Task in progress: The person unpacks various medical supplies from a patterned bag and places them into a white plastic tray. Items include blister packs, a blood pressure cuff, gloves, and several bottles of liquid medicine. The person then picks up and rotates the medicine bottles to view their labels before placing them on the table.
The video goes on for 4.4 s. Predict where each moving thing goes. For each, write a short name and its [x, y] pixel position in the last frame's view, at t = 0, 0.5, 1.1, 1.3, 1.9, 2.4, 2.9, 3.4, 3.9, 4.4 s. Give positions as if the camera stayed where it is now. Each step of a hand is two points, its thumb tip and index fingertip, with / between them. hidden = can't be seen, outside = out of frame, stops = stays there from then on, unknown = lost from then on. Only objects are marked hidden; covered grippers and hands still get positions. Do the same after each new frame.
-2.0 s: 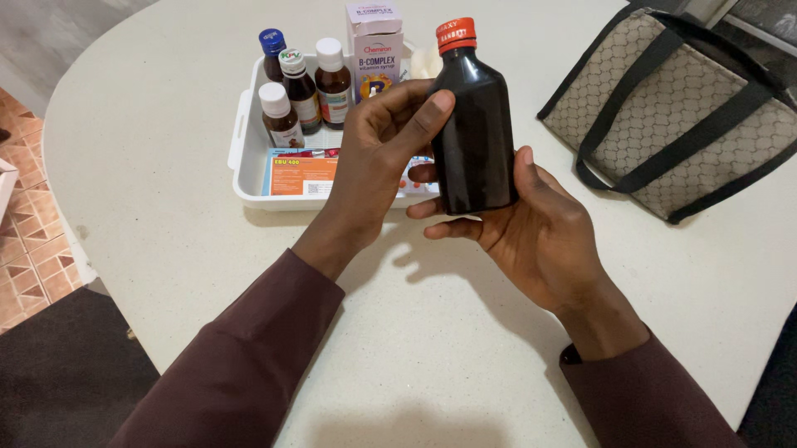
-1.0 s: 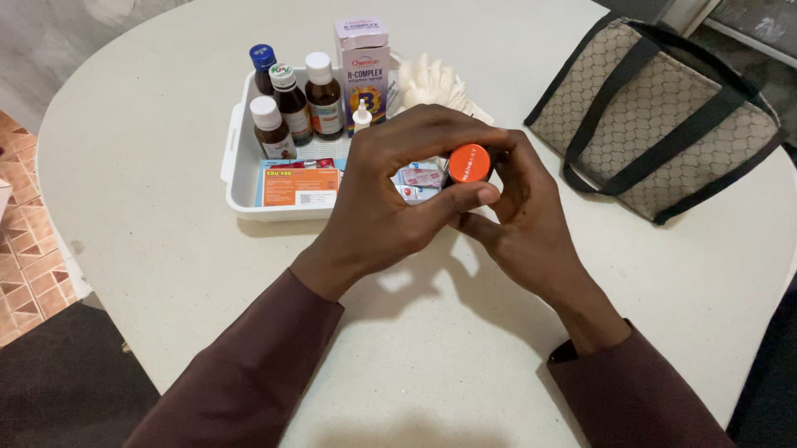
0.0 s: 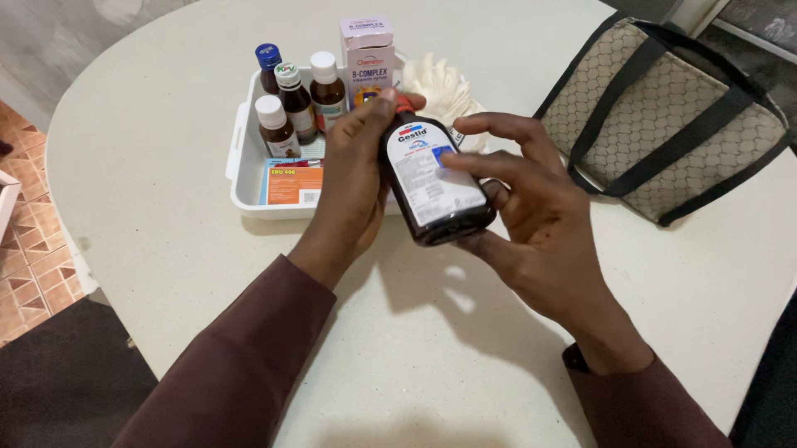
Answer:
dark Gestid bottle with red cap: [430, 177] [478, 166] [475, 169] [475, 170] [459, 169] [453, 167] [445, 173] stops
left hand: [386, 92]/[422, 107] [434, 127]/[461, 153] [436, 131]/[462, 154] [433, 131]/[461, 149] [408, 105]/[449, 126] [435, 111]/[426, 65] [438, 126]/[428, 94] [446, 129]/[435, 105] [445, 133]/[437, 84] [449, 131]/[437, 84]
right hand: [439, 240]/[447, 161] [468, 202]/[490, 139] [465, 206]/[487, 144] [465, 208]/[488, 146] [465, 216]/[479, 165] [505, 183]/[502, 115] [450, 235]/[473, 116] [448, 241]/[478, 122] [446, 240]/[479, 119] [451, 239]/[485, 125]

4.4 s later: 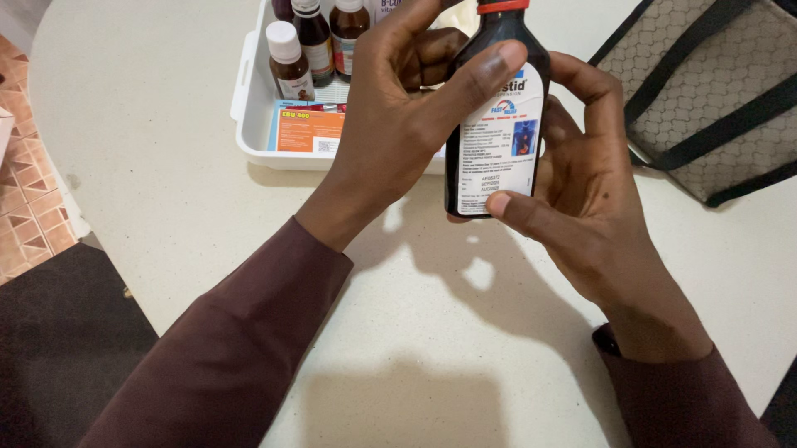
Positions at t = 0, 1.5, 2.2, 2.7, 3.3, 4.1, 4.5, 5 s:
dark Gestid bottle with red cap: [497, 122] [511, 130] [383, 300] [350, 271] [342, 263] [331, 268] stops
small paracetamol bottle with white cap: [290, 65] [290, 65] [290, 65] [290, 65] [290, 65] [290, 65] [290, 65] [278, 53]
left hand: [508, 64]/[492, 5] [536, 153]/[538, 72] [417, 5]/[424, 15] outside outside [328, 17]/outside [312, 72]/outside [295, 51]/[277, 25]
right hand: [491, 200]/[544, 64] [501, 191]/[532, 93] [387, 334]/[379, 284] [365, 312]/[346, 186] [342, 312]/[348, 219] [351, 318]/[332, 195] [416, 228]/[436, 114] [428, 210]/[438, 115]

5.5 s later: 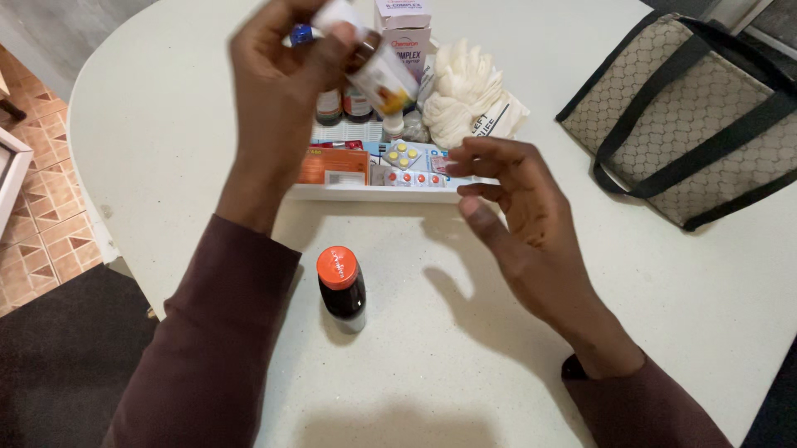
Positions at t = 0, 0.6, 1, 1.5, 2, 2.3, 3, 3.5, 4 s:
small paracetamol bottle with white cap: [371, 65] [480, 183] [489, 184] [495, 173] [505, 153] [517, 150] [514, 154] stops
left hand: [348, 32]/[348, 9] [478, 143]/[482, 118] [478, 139]/[490, 126] [472, 139]/[494, 149] [469, 165]/[463, 134] [480, 193]/[458, 136] [480, 201]/[462, 137] stops
right hand: [461, 201]/[467, 145] [490, 199]/[473, 160] [486, 201]/[471, 162] [509, 190]/[479, 157] [537, 203]/[528, 140] [553, 188]/[555, 129] [554, 187]/[559, 124] stops

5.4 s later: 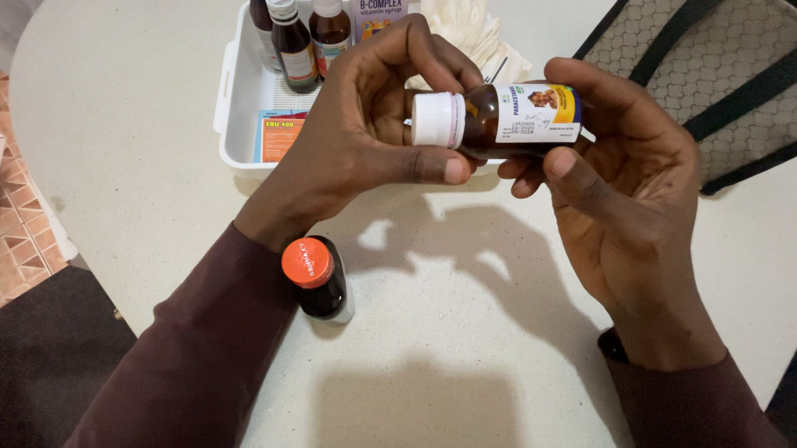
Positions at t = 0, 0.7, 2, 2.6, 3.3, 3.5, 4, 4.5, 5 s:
small paracetamol bottle with white cap: [501, 119] [500, 120] [475, 140] [477, 164] [485, 178] [482, 165] [463, 138] [462, 134] [471, 136]
left hand: [468, 174]/[444, 102] [468, 174]/[442, 106] [442, 144]/[460, 33] [475, 176]/[492, 105] [471, 222]/[494, 162] [470, 194]/[488, 130] [449, 104]/[465, 62] [443, 99]/[466, 56] [457, 102]/[476, 77]
right hand: [556, 156]/[555, 87] [555, 155]/[554, 83] [468, 200]/[505, 149] [456, 208]/[504, 135] [450, 204]/[498, 142] [455, 207]/[499, 135] [457, 206]/[489, 113] [470, 193]/[491, 114] [468, 196]/[498, 117]

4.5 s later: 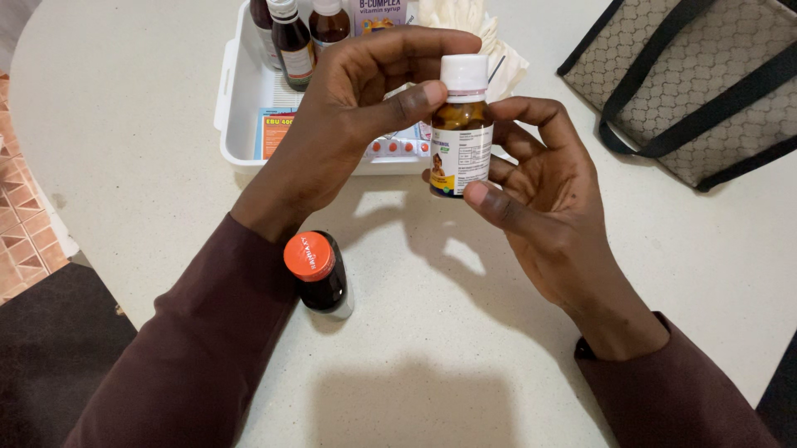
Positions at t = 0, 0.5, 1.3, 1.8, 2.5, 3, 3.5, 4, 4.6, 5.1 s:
small paracetamol bottle with white cap: [461, 132] [470, 134] [471, 133] [468, 127] [465, 119] [476, 124] [489, 127] [496, 126] [547, 82] [509, 92]
left hand: [441, 97]/[464, 54] [456, 99]/[474, 75] [456, 102]/[471, 86] [455, 109]/[472, 57] [439, 88]/[474, 49] [442, 85]/[472, 112] [447, 90]/[472, 141] [449, 98]/[466, 151] [472, 138]/[460, 144] [454, 98]/[437, 90]
right hand: [469, 191]/[490, 112] [467, 194]/[497, 115] [469, 195]/[498, 115] [456, 190]/[504, 118] [465, 192]/[501, 114] [482, 181]/[506, 98] [489, 170]/[511, 96] [495, 170]/[515, 94] [607, 106]/[574, 85] [526, 137]/[529, 77]

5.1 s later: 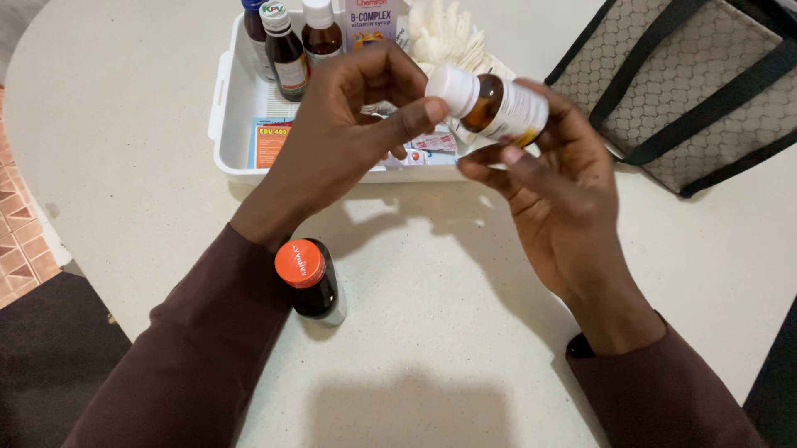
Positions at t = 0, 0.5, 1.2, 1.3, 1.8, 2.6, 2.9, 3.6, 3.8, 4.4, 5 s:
dark Gestid bottle with red cap: [311, 283] [311, 283] [292, 280] [288, 277] [227, 284] [209, 285] stops
small paracetamol bottle with white cap: [493, 105] [412, 201] [340, 283] [334, 282] [271, 285] [271, 278] stops
brown syrup bottle with orange-yellow label: [286, 53] [286, 53] [286, 53] [286, 53] [286, 53] [286, 53] [286, 53] [276, 59] [268, 48] [118, 12] [495, 183]
left hand: [441, 110]/[425, 102] [386, 84]/[408, 94] [320, 330]/[304, 250] [313, 328]/[296, 251] [270, 332]/[248, 259] [205, 236]/[217, 176] [267, 47]/outside [281, 47]/[288, 19] [266, 31]/[269, 5] outside [503, 130]/[533, 90]
right hand: [511, 148]/[513, 89] [398, 233]/[398, 182] [337, 316]/[324, 253] [333, 314]/[323, 249] [288, 317]/[284, 256] [339, 282]/[321, 202] [395, 202]/[387, 156] [413, 192]/[405, 147] [421, 187]/[411, 143] [425, 179]/[400, 146] [534, 125]/[466, 140]

